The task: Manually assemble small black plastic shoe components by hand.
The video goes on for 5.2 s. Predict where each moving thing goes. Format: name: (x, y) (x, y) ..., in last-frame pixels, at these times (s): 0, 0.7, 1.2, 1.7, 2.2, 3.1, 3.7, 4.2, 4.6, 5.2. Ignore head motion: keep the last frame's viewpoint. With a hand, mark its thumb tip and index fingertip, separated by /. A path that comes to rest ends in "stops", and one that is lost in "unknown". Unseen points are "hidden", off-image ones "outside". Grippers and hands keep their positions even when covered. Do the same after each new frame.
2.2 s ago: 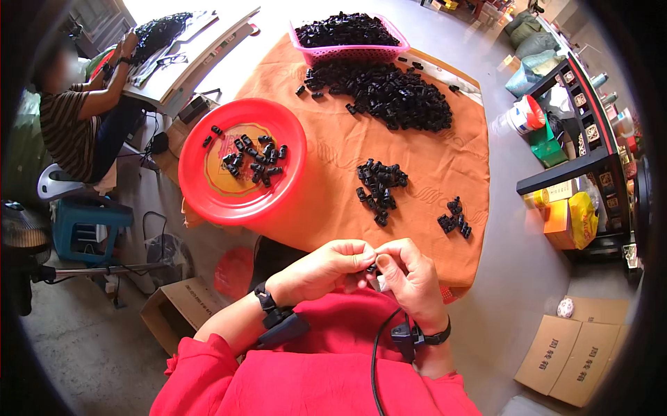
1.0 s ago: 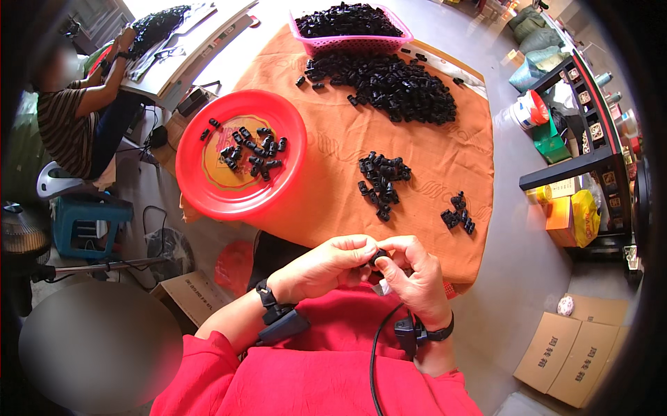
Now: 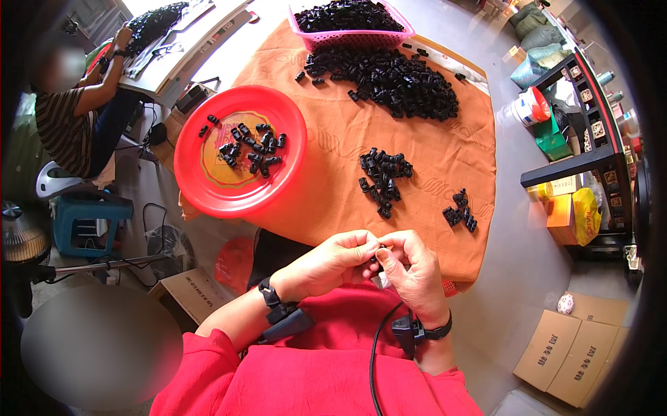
small metal blade: (381, 281) (379, 291) (377, 287) (389, 260) (376, 255) stops
left hand: (374, 242)/(378, 253) (365, 230)/(370, 250) (369, 235)/(382, 247) (374, 229)/(381, 245) (370, 231)/(377, 245) (371, 234)/(377, 248) (372, 234)/(378, 247) (371, 228)/(380, 244) (372, 231)/(379, 246) (372, 234)/(377, 248)
right hand: (382, 251)/(380, 244) (379, 265)/(380, 239) (375, 261)/(378, 229) (397, 236)/(394, 224) (391, 234)/(394, 215) (391, 235)/(395, 217) (392, 235)/(397, 215) (395, 240)/(397, 222) (394, 237)/(396, 220) (391, 238)/(393, 224)

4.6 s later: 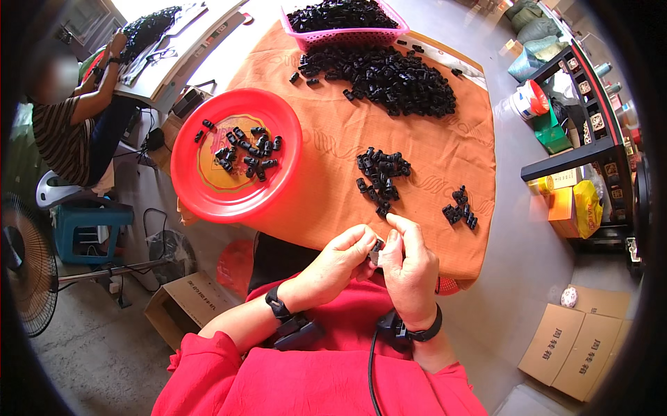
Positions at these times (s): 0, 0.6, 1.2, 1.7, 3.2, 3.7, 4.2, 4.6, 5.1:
small metal blade: (376, 258) (375, 260) (377, 261) (379, 261) (372, 283) (372, 291) (372, 290) (374, 284) (377, 283)
left hand: (370, 232)/(378, 247) (370, 235)/(376, 249) (372, 235)/(376, 252) (371, 236)/(377, 249) (361, 225)/(370, 241) (360, 228)/(364, 243) (363, 233)/(374, 246) stops
right hand: (392, 237)/(394, 220) (390, 239)/(391, 224) (390, 240)/(392, 225) (395, 239)/(396, 223) (372, 260)/(375, 240) (367, 266)/(374, 236) (370, 260)/(375, 239) (378, 251)/(378, 241) (382, 247)/(379, 241)

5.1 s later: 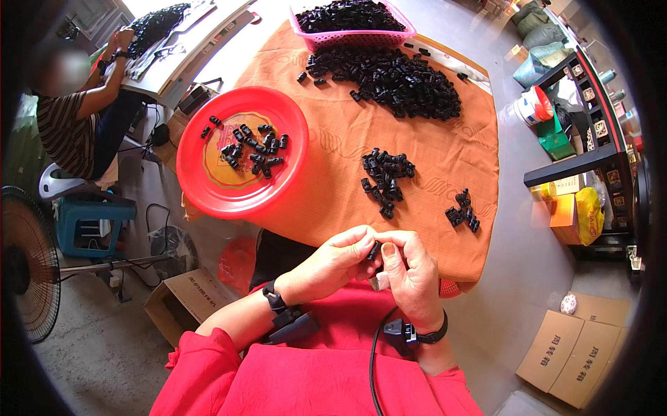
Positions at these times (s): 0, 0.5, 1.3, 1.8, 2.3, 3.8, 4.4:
small metal blade: (379, 282) (383, 266) (378, 261) (378, 262) (378, 258) (395, 256) (398, 252)
left hand: (368, 239)/(379, 246) (373, 236)/(382, 245) (375, 240)/(381, 251) (375, 241)/(379, 251) (374, 240)/(379, 250) (266, 165)/(262, 142) (356, 191)/(367, 181)
right hand: (384, 247)/(382, 240) (391, 240)/(393, 229) (393, 236)/(395, 227) (393, 238)/(397, 229) (393, 237)/(396, 228) (408, 231)/(405, 226) (411, 228)/(408, 224)

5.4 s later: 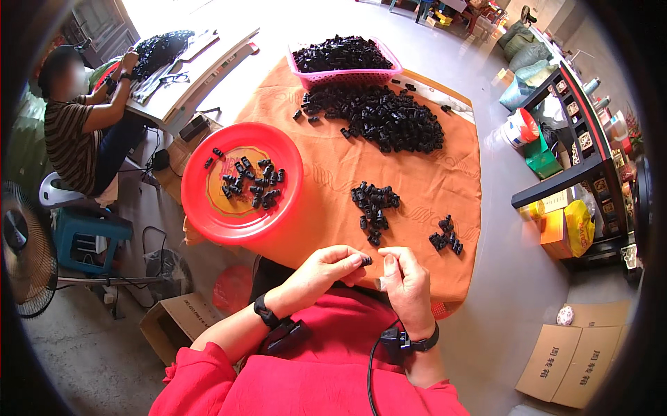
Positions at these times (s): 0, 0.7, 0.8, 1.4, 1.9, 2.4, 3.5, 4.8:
small black plastic part: (366, 261) (364, 273) (364, 273) (367, 272) (365, 268) (361, 275) hidden (366, 274)
small metal blade: (381, 284) (370, 294) (370, 293) (374, 301) (367, 307) (364, 309) (365, 304) (366, 283)
left hand: (359, 260)/(367, 262) (355, 268)/(364, 276) (354, 268)/(364, 276) (355, 267)/(365, 268) (352, 263)/(365, 261) (358, 264)/(372, 271) stops
right hand: (389, 257)/(386, 253) (373, 267)/(372, 263) (371, 268)/(372, 264) (376, 274)/(374, 267) (367, 282)/(374, 271) (364, 286)/(364, 261) (364, 278)/(366, 267) (380, 262)/(382, 248)

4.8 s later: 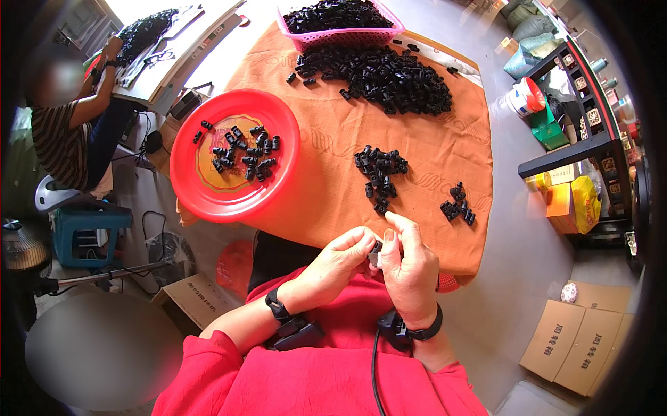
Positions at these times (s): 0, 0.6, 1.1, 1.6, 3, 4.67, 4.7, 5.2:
small black plastic part: (375, 249) (376, 245) (382, 230) (375, 226) (380, 223) stops
small metal blade: (375, 259) (375, 256) (381, 241) (381, 230) stops
left hand: (369, 234)/(379, 249) (371, 232)/(380, 247) (376, 216)/(383, 233) (370, 214)/(378, 227) (374, 209)/(384, 224) (375, 214)/(382, 230) stops
right hand: (389, 235)/(392, 219) (391, 236)/(391, 216) (396, 221)/(396, 206) (397, 211)/(398, 197) (392, 208)/(392, 201) (396, 213)/(397, 205) (397, 213)/(397, 205) (402, 212)/(403, 202)

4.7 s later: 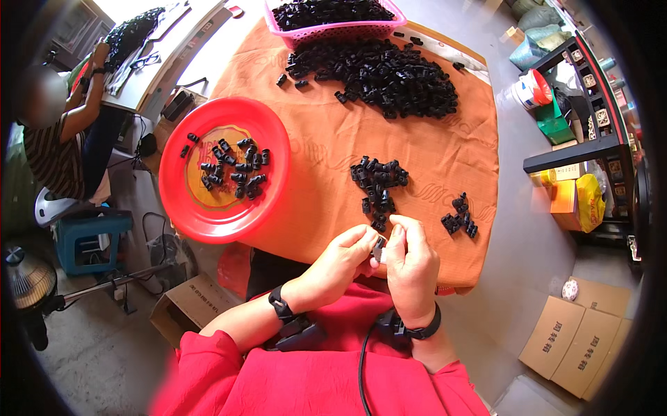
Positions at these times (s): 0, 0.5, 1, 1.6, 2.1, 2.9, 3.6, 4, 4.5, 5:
small black plastic part: (379, 244) (380, 242) (374, 244) (376, 241) (369, 252) (376, 253) (374, 252) (373, 253) (363, 234) hidden
small metal blade: (378, 255) (381, 253) (383, 253) (376, 252) (416, 240) (379, 263) (391, 263) (378, 271) (399, 264) (398, 264)
left hand: (372, 232)/(379, 248) (375, 231)/(379, 246) (372, 231)/(376, 243) (371, 232)/(376, 245) (369, 239)/(375, 254) (372, 238)/(379, 253) (370, 238)/(379, 253) (369, 240)/(374, 251) (358, 222)/(365, 224) (366, 213)/(356, 192)
right hand: (394, 232)/(395, 223) (399, 231)/(401, 220) (397, 229)/(396, 221) (394, 230)/(396, 219) (432, 216)/(429, 209) (392, 237)/(393, 231) (403, 234)/(401, 229) (378, 245)/(383, 242) (406, 235)/(403, 237) (408, 237)/(405, 238)

